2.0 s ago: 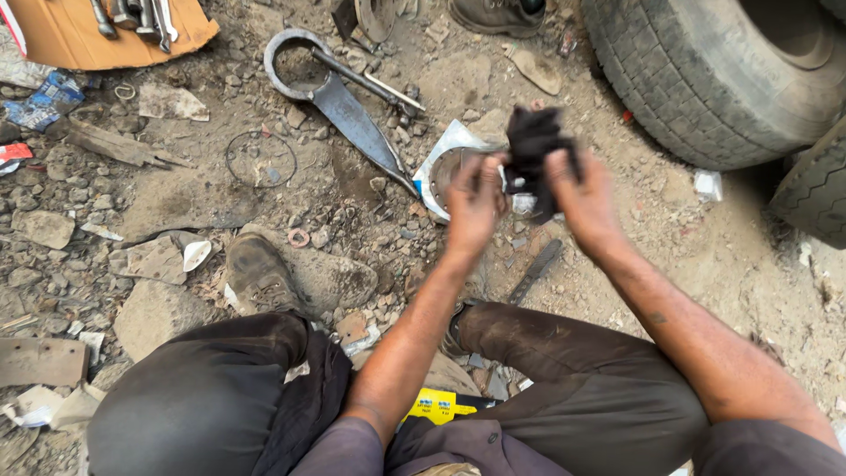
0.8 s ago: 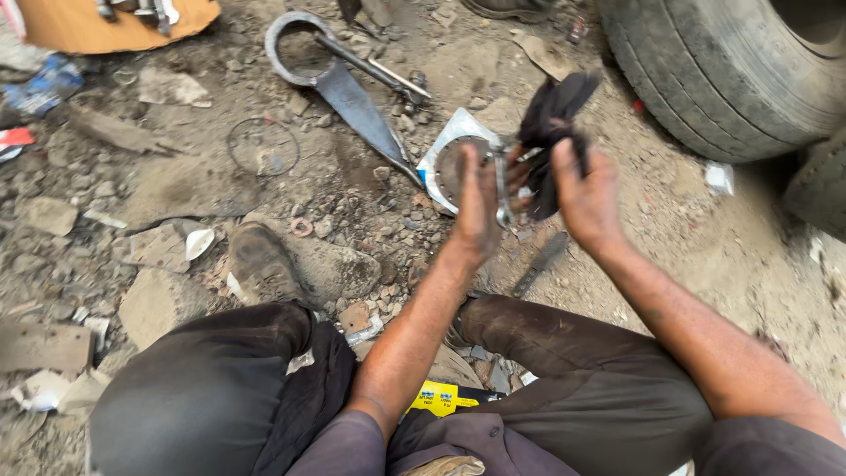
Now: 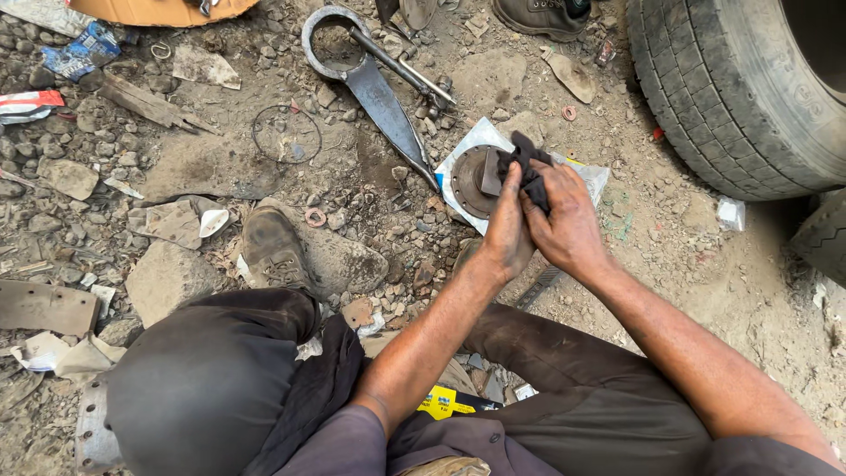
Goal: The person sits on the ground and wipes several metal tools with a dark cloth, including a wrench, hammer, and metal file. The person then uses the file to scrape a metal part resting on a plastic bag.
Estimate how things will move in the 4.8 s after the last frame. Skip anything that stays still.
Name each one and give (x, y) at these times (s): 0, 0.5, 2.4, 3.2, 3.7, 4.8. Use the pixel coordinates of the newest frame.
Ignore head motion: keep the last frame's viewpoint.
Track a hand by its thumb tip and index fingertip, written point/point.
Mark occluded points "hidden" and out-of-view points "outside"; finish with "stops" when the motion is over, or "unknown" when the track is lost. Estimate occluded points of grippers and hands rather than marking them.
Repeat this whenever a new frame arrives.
small black rag: (529, 169) (545, 165) (454, 238) (474, 225) (453, 224) (480, 162)
small silver wrench: (536, 200) (544, 200) hidden outside stops
L-shaped socket wrench: (428, 82) (428, 82) (428, 82) (399, 53) (474, 30) (627, 164)
left hand: (512, 172)/(553, 171) (544, 190)/(558, 187) (90, 13)/(91, 24) (382, 116)/(388, 126) (366, 88)/(370, 99) (445, 220)/(437, 222)
right hand: (528, 198)/(533, 167) (551, 170)/(556, 174) (460, 229)/(456, 228) (498, 201)/(480, 208) (468, 202)/(456, 211) (505, 161)/(481, 155)

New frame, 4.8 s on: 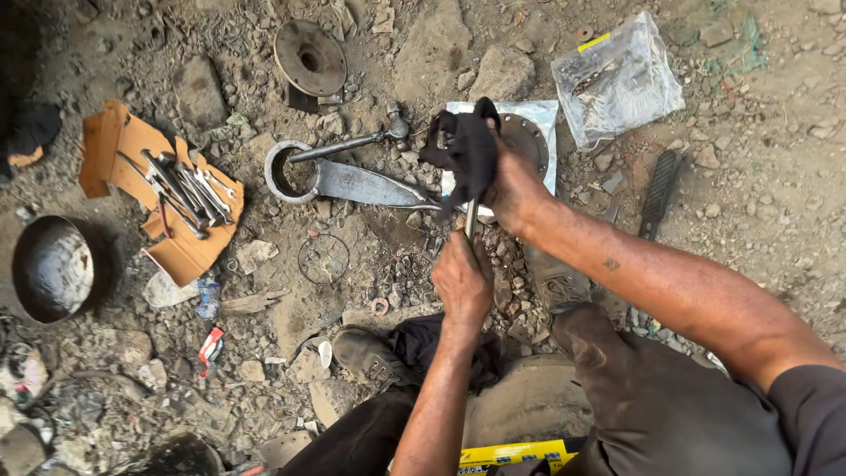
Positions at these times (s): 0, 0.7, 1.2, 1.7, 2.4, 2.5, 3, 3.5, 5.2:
small black rag: (465, 152) (498, 207) (499, 174) (513, 163) (480, 181) (478, 182) (490, 206) (497, 268) (630, 250)
L-shaped socket wrench: (471, 222) (502, 247) (491, 235) (512, 232) (482, 236) (477, 238) (514, 254) (453, 221) hidden
left hand: (478, 236)/(473, 241) (492, 265)/(477, 265) (482, 256)/(474, 267) (512, 256)/(510, 271) (491, 246)/(502, 264) (484, 246)/(499, 264) (487, 244)/(483, 233) (414, 233)/(402, 203) unknown
right hand: (490, 126)/(464, 140) (496, 188)/(498, 186) (500, 175)/(489, 180) (508, 157)/(494, 160) (486, 160)/(476, 160) (488, 164)/(478, 162) (499, 182)/(498, 183) (484, 245)/(491, 247) (602, 239)/(608, 243)

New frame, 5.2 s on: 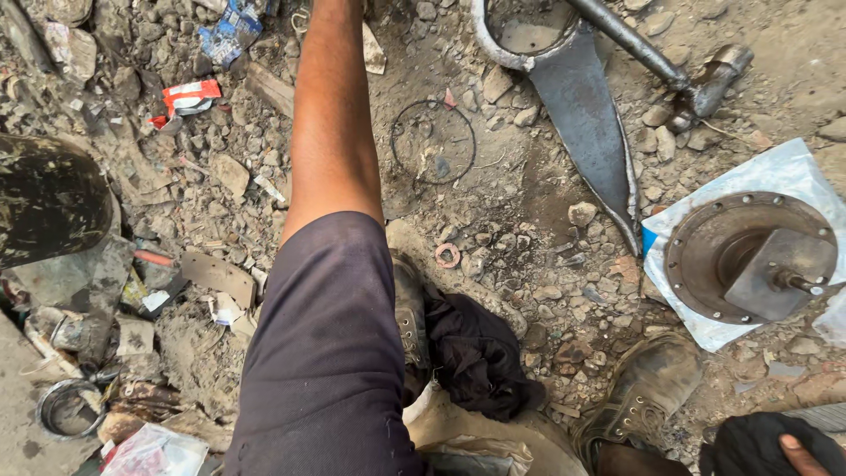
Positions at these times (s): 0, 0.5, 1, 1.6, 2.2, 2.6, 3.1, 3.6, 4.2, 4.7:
small black rag: (764, 447) (752, 432) (741, 419) (805, 364) (844, 370) outside outside (717, 387) (733, 397) (641, 430)
ball-peen hammer: (641, 50) (641, 50) (641, 50) (667, 53) (839, 311) outside outside (713, 423) outside (648, 347)
right hand: (753, 415)/(738, 403) (772, 412)/(771, 405) (781, 407)/(756, 394) outside/(826, 341) outside outside outside (783, 387)/(763, 347) (716, 414)/(689, 385) (649, 439)/(645, 410)

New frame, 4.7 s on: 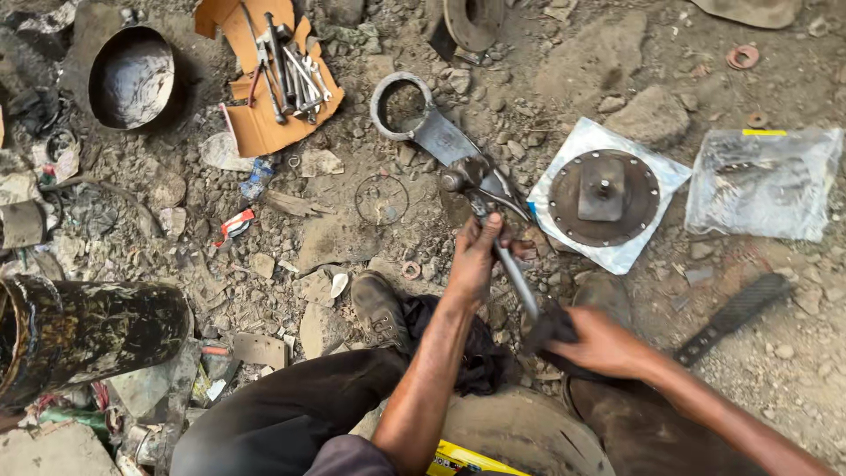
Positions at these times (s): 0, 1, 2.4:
small black rag: (553, 333) (579, 214) (571, 237)
ball-peen hammer: (500, 245) (572, 272) (519, 263)
left hand: (497, 216)/(500, 229) (582, 271)/(572, 280) (530, 276)/(503, 222)
right hand: (558, 336)/(552, 318) (607, 172)/(579, 170) (571, 248)/(567, 248)

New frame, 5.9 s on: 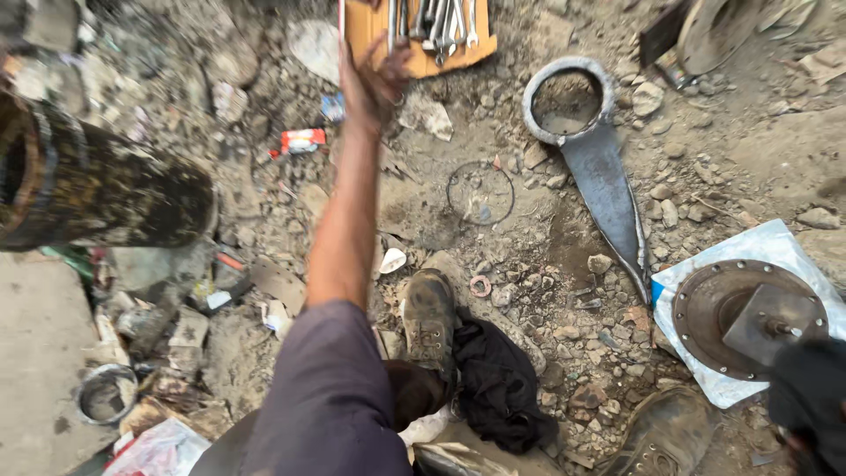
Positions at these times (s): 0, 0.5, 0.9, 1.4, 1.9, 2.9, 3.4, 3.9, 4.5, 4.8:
small black rag: (809, 397) (710, 349) (802, 472) outside (694, 344) outside outside outside (765, 458) (724, 461)
left hand: (343, 38)/(388, 31) (562, 204)/(635, 150) outside outside (703, 395)/(691, 352) unknown
right hand: (834, 390)/(810, 377) (757, 367)/(713, 358) outside/(832, 392) outside (762, 416)/(735, 372) (706, 471)/(718, 402) outside/(838, 442) outside outside/(788, 452) (735, 455)/(699, 451)

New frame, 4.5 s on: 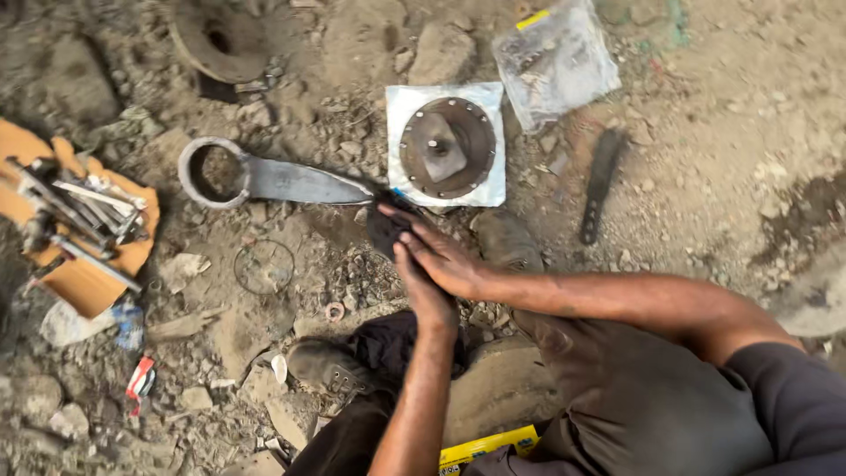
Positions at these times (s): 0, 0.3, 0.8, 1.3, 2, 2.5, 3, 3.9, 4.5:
small black rag: (389, 225) (429, 237) (424, 280) (429, 267) (433, 261) (422, 274) (415, 286) (408, 280) (418, 273)
large dark purplish cloth: (394, 344) (394, 344) (394, 344) (395, 356) (238, 338) outside outside hidden hidden
left hand: (395, 248)/(407, 226) (439, 254)/(445, 229) (399, 262)/(385, 242) (420, 383)/(432, 353) (189, 423)/(190, 399) outside outside (428, 276)/(415, 277) (437, 268)/(426, 262)
right hand: (408, 236)/(391, 209) (446, 224)/(442, 242) (433, 270)/(429, 272) (435, 256)/(430, 252) (441, 243)/(435, 244) (422, 256)/(417, 259) (417, 269)/(414, 259) (570, 226)/(602, 213) (600, 218)/(612, 219)

